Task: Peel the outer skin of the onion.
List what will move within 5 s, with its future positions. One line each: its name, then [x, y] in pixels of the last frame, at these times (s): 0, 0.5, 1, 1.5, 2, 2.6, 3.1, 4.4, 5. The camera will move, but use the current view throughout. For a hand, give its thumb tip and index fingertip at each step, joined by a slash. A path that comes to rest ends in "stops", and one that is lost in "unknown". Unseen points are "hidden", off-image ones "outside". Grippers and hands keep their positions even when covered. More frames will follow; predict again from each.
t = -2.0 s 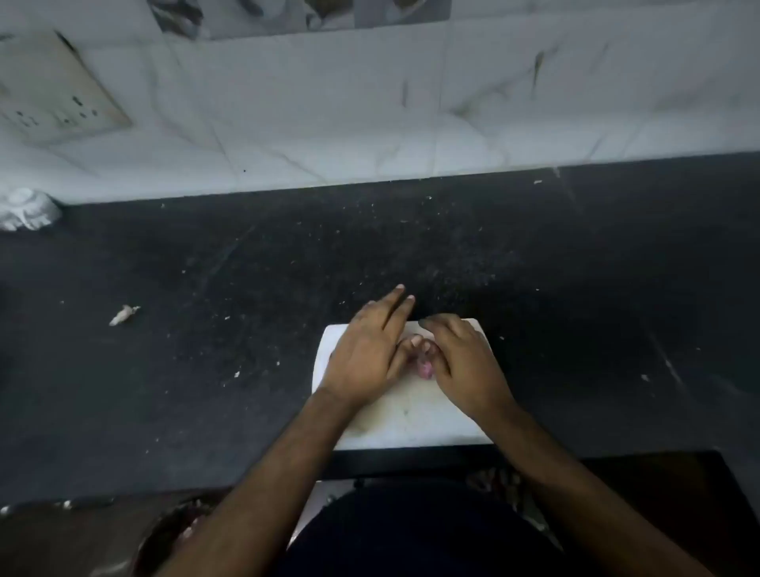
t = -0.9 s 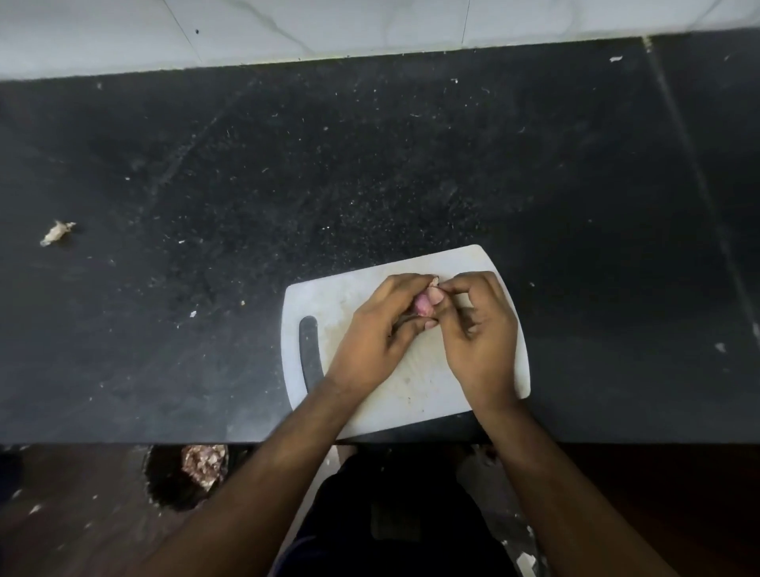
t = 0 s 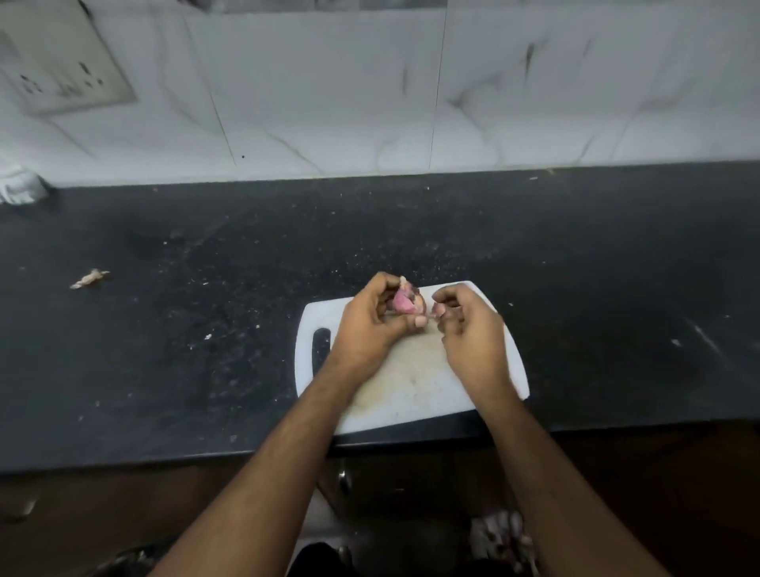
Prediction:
small red onion: [405, 301] [412, 329] [411, 327] [413, 328] [400, 326] [402, 333] [402, 333] [409, 339] [405, 332]
left hand: [423, 325]/[406, 298] [419, 345]/[416, 304] [423, 346]/[419, 325] [423, 345]/[420, 323] [422, 343]/[399, 328] [420, 351]/[407, 332] [417, 349]/[410, 331] [418, 355]/[411, 339] [407, 348]/[405, 325]
right hand: [449, 308]/[438, 302] [428, 316]/[423, 319] [431, 328]/[425, 319] [434, 311]/[430, 320] [430, 318]/[423, 324] [413, 319]/[410, 317] [411, 324]/[412, 313] [431, 326]/[425, 330] [427, 322]/[417, 314]

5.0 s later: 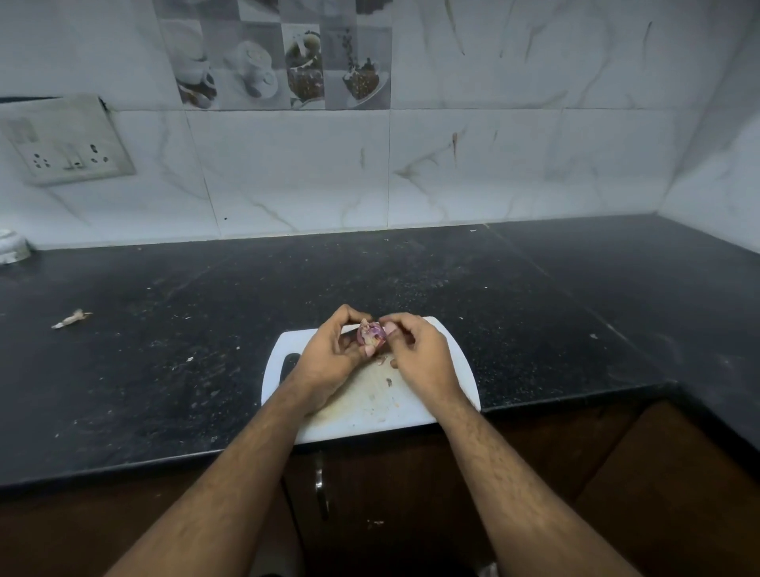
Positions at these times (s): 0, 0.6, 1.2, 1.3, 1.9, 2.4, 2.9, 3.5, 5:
left hand: [374, 350]/[371, 329] [382, 354]/[377, 326] [386, 355]/[386, 332] [384, 357]/[387, 335] [372, 342]/[356, 317] [376, 350]/[368, 324] [377, 353]/[372, 328] [381, 343]/[385, 321] [358, 324]/[353, 325]
right hand: [389, 325]/[381, 320] [380, 335]/[377, 325] [388, 340]/[383, 342] [400, 336]/[393, 339] [409, 327]/[392, 318] [380, 331]/[373, 321] [387, 332]/[387, 328] [399, 319]/[389, 325] [381, 326]/[371, 316]

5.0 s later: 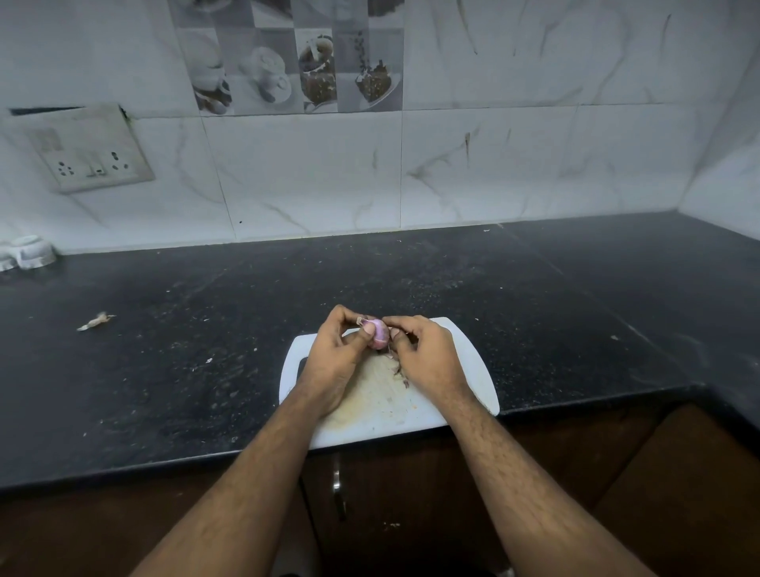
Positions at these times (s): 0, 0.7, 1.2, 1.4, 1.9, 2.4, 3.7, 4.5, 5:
small red onion: [376, 333] [380, 335] [374, 334] [375, 337] [376, 345] [379, 346] [369, 342] [372, 347] [375, 350]
papery onion skin: hidden [397, 320] [394, 326] hidden hidden hidden [389, 364] [394, 377] [394, 377]
left hand: [374, 326]/[368, 327] [385, 337]/[379, 333] [377, 335]/[367, 321] [368, 335]/[364, 315] [378, 336]/[374, 325] [373, 334]/[379, 333] [363, 322]/[365, 330] [370, 324]/[377, 325] [377, 331]/[384, 324]
right hand: [396, 328]/[386, 318] [380, 331]/[376, 332] [382, 335]/[383, 337] [379, 334]/[387, 323] [373, 339]/[382, 330] [395, 332]/[391, 336] [386, 337]/[381, 334] stops

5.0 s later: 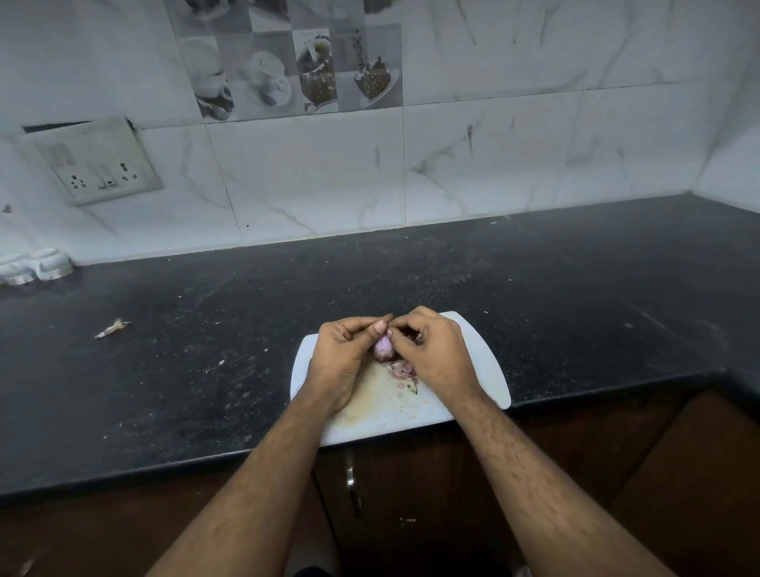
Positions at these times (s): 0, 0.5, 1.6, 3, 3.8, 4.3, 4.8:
small red onion: [384, 346] [383, 346] [391, 345] [367, 327] [375, 337] stops
papery onion skin: [403, 370] [403, 370] [403, 370] [382, 352] [394, 370] [385, 378] [382, 380]
left hand: [385, 327]/[391, 320] [378, 320]/[390, 320] [379, 322]/[387, 324] [353, 311]/[360, 314] [370, 313]/[371, 324] [366, 312]/[364, 328] [370, 314]/[368, 330]
right hand: [389, 331]/[389, 326] [388, 326]/[390, 323] [407, 316]/[401, 325] [407, 338]/[395, 326] [387, 336]/[384, 338] [374, 342]/[368, 330] [375, 350]/[375, 347]

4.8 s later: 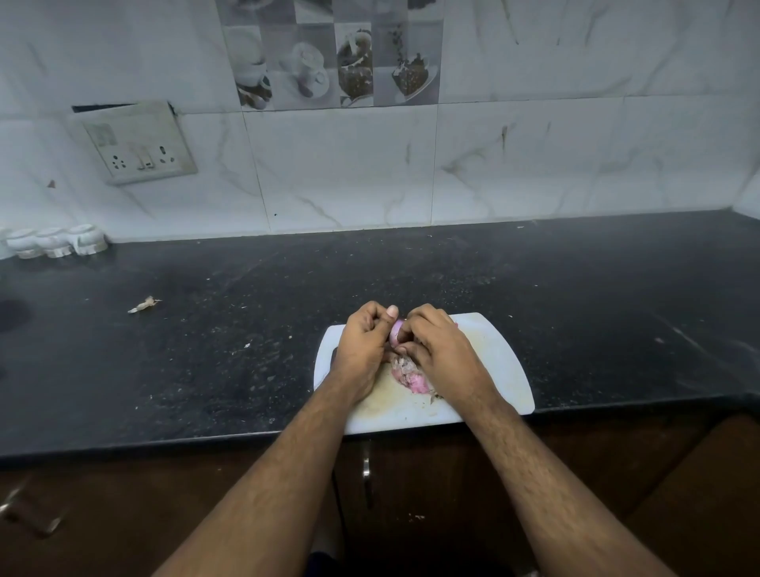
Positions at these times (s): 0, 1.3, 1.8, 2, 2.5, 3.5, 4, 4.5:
small red onion: [398, 334] [396, 335] [397, 335] [391, 327] [379, 322] [406, 324] stops
papery onion skin: [411, 375] [409, 374] [405, 376] [390, 361] [392, 355] [417, 358] stops
left hand: [396, 309]/[393, 325] [394, 307]/[393, 324] [394, 308]/[393, 324] [377, 303]/[383, 319] [357, 302]/[371, 313] [396, 308]/[413, 321] [412, 319]/[414, 316] [409, 322]/[410, 314]
right hand: [400, 346]/[401, 343] [412, 334]/[404, 334] [412, 333]/[406, 332] [414, 336]/[408, 337] [411, 330]/[415, 348] [413, 323]/[419, 327] [419, 315]/[427, 329] [416, 322]/[424, 327]

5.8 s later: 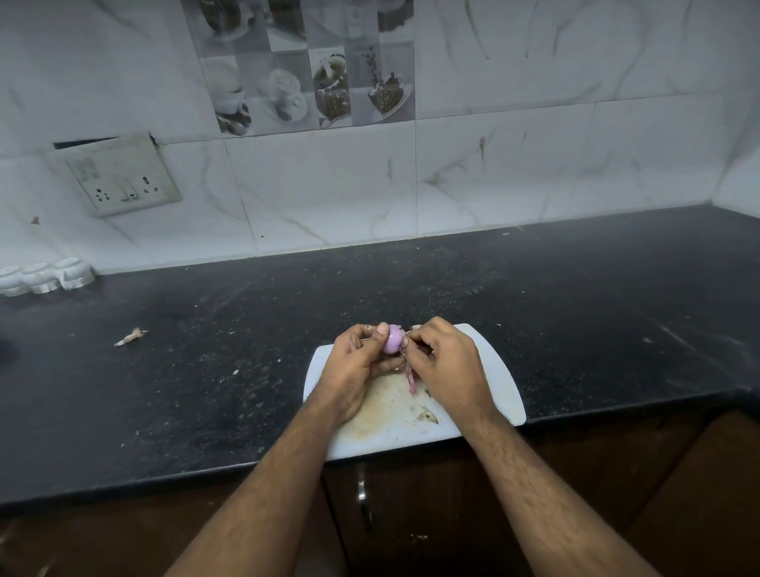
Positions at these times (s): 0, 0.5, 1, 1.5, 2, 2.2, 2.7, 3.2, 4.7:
left hand: [386, 326]/[391, 334] [389, 331]/[392, 335] [382, 327]/[394, 335] [387, 330]/[395, 337] [390, 331]/[397, 323] [392, 335]/[393, 319] [387, 335]/[396, 324] [377, 332]/[395, 332] [378, 326]/[385, 330]
right hand: [403, 337]/[407, 346] [411, 345]/[416, 351] [418, 343]/[418, 339] [408, 335]/[409, 345] [404, 334]/[405, 337] [405, 335]/[403, 338] [418, 335]/[417, 339] [407, 324]/[413, 334] [395, 338]/[396, 330]

